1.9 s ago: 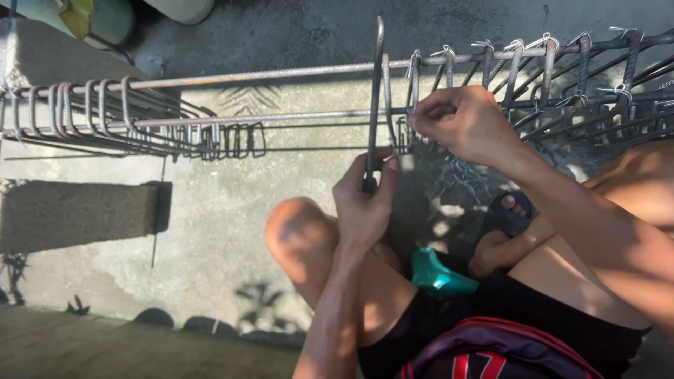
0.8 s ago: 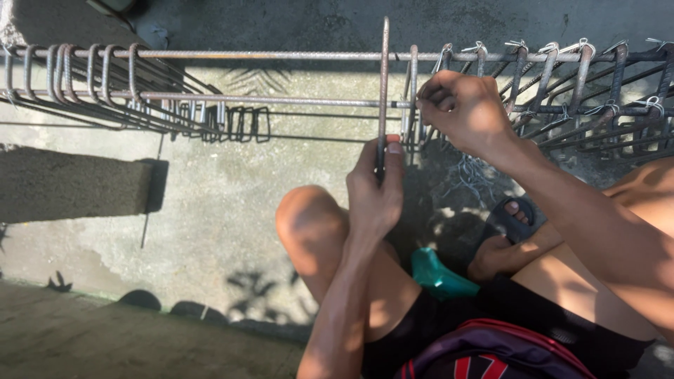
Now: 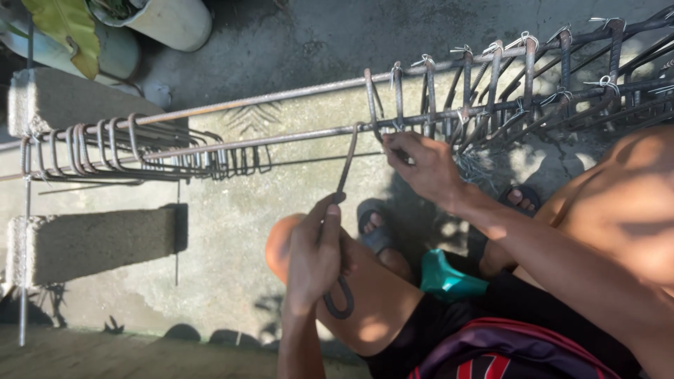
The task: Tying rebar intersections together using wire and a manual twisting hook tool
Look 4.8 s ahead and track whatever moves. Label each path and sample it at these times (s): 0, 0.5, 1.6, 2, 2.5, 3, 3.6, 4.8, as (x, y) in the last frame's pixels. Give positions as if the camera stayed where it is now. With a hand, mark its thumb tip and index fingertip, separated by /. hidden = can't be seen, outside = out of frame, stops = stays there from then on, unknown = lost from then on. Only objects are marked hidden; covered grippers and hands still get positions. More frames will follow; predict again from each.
steel rebar twisting hook: (337, 205) (335, 213) (372, 214) (345, 221) (359, 226) (372, 225) stops
thin folded tie wire: (384, 139) (387, 143) (366, 141) (364, 139) (362, 143) (371, 144) (370, 137) (374, 130)
left hand: (330, 212)/(345, 201) (328, 220)/(343, 211) (381, 242)/(365, 221) (350, 245)/(337, 215) (362, 241)/(356, 224) (375, 232)/(383, 218) (364, 233)/(384, 218) (407, 300)/(380, 264)
right hand: (386, 151)/(389, 148) (392, 149)/(391, 147) (374, 131)/(373, 124) (371, 136)/(374, 127) (365, 133)/(368, 130) (370, 139)/(370, 138) (393, 166)/(381, 169) (370, 131)/(354, 139)

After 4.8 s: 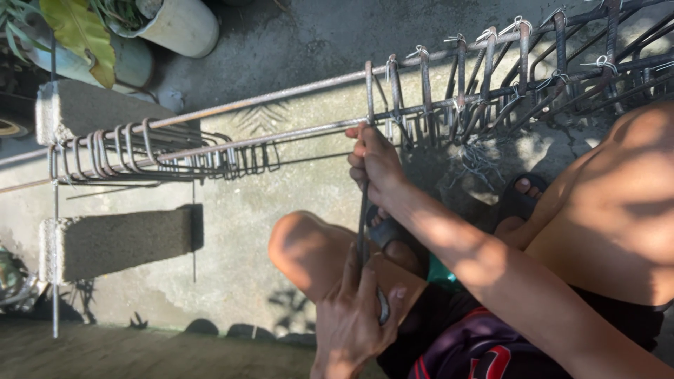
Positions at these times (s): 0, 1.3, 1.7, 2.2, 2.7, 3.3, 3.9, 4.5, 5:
steel rebar twisting hook: (364, 216) (375, 217) (377, 217) (379, 216) (371, 216) (375, 211) (379, 213) (377, 206) (368, 198)
left hand: (402, 287)/(376, 253) (325, 278)/(361, 250) (333, 280)/(366, 250) (342, 281)/(366, 254) (365, 268)/(341, 229) (381, 269)/(372, 262) (390, 266)/(402, 269) (384, 261)/(399, 280) (363, 256)/(382, 277)
right hand: (365, 124)/(350, 132) (381, 133)/(365, 126) (383, 133)/(369, 130) (383, 133)/(366, 127) (379, 133)/(366, 130) (380, 136)/(363, 129) (378, 139)/(362, 129) (375, 142)/(358, 124) (366, 142)/(357, 122)

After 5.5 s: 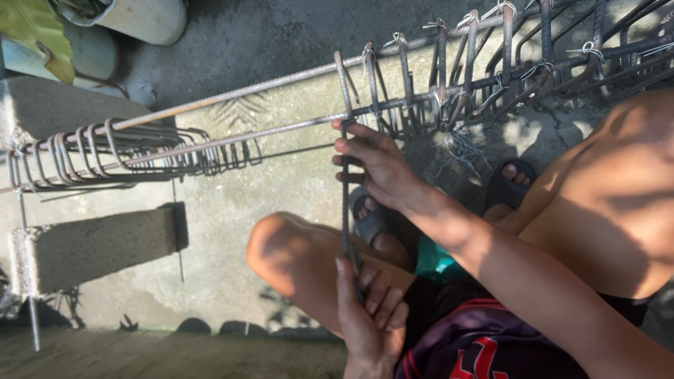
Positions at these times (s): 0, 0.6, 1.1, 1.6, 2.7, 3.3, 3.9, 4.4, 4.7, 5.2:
steel rebar twisting hook: (345, 211) (382, 223) (338, 167) (340, 145) (318, 133) (328, 135) (334, 140) (307, 84) (285, 18) (313, 22)
left hand: (339, 263)/(362, 288) (403, 271)/(411, 251) (371, 211)/(358, 194) (367, 193)/(363, 183) (351, 180)/(341, 165) (361, 179)/(355, 170) (365, 187)/(354, 187) (324, 129)/(307, 112) (277, 38)/(258, 57) (299, 37)/(290, 39)
right hand: (341, 147)/(335, 128) (354, 171)/(343, 162) (357, 129)/(339, 81) (354, 134)/(335, 83) (355, 130)/(337, 83) (355, 129)/(334, 83) (351, 133)/(335, 79) (369, 73)/(350, 20) (391, 53)/(396, 7) (396, 47)/(400, 10)

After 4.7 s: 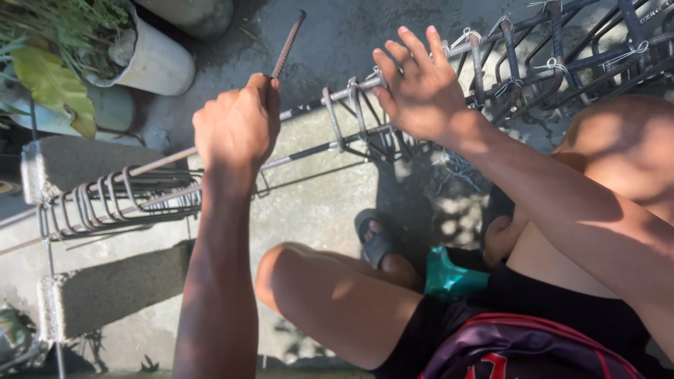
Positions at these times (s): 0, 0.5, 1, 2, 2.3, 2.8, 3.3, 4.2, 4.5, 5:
steel rebar twisting hook: (279, 68) (305, 69) (306, 91) (317, 104) (305, 67) (336, 95) (298, 66) (310, 109) (276, 123) (264, 154)
left hand: (272, 86)/(258, 102) (293, 83)/(286, 84) (296, 107)/(289, 109) (312, 126)/(309, 138) (297, 84)/(294, 85) (331, 121)/(318, 135) (293, 89)/(283, 93) (308, 130)/(305, 133) (278, 151)/(288, 158) (268, 175)/(286, 177)
right hand: (377, 90)/(378, 51) (381, 84)/(382, 53) (380, 86)/(382, 55) (381, 88)/(380, 59) (382, 87)/(383, 59) (381, 87)/(381, 57) (378, 89)/(378, 58) (381, 87)/(380, 64) (382, 82)/(384, 67) (417, 215)/(417, 200)

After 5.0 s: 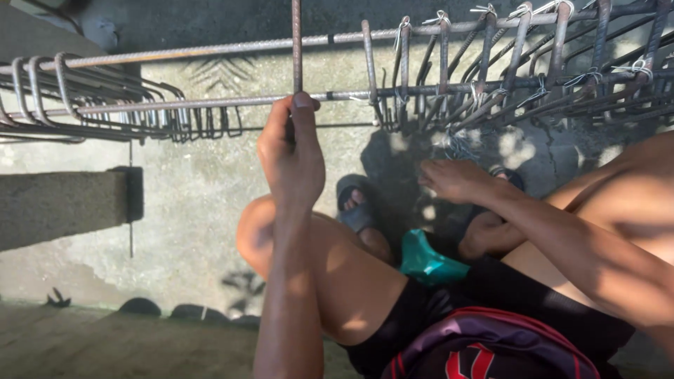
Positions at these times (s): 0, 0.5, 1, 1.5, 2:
steel rebar twisting hook: (298, 68) (290, 69) (292, 75) (281, 72) (418, 135)
thin folded tie wire: hidden hidden hidden (394, 163) (441, 161)
left hand: (299, 100)/(319, 108) (295, 102)/(316, 109) (315, 107)/(313, 121) (313, 124)/(329, 137) (440, 187)/(441, 194)
right hand: (425, 183)/(426, 168) (436, 173)/(434, 171) (433, 173)/(432, 173) (400, 155)/(394, 152) (442, 166)/(447, 158)

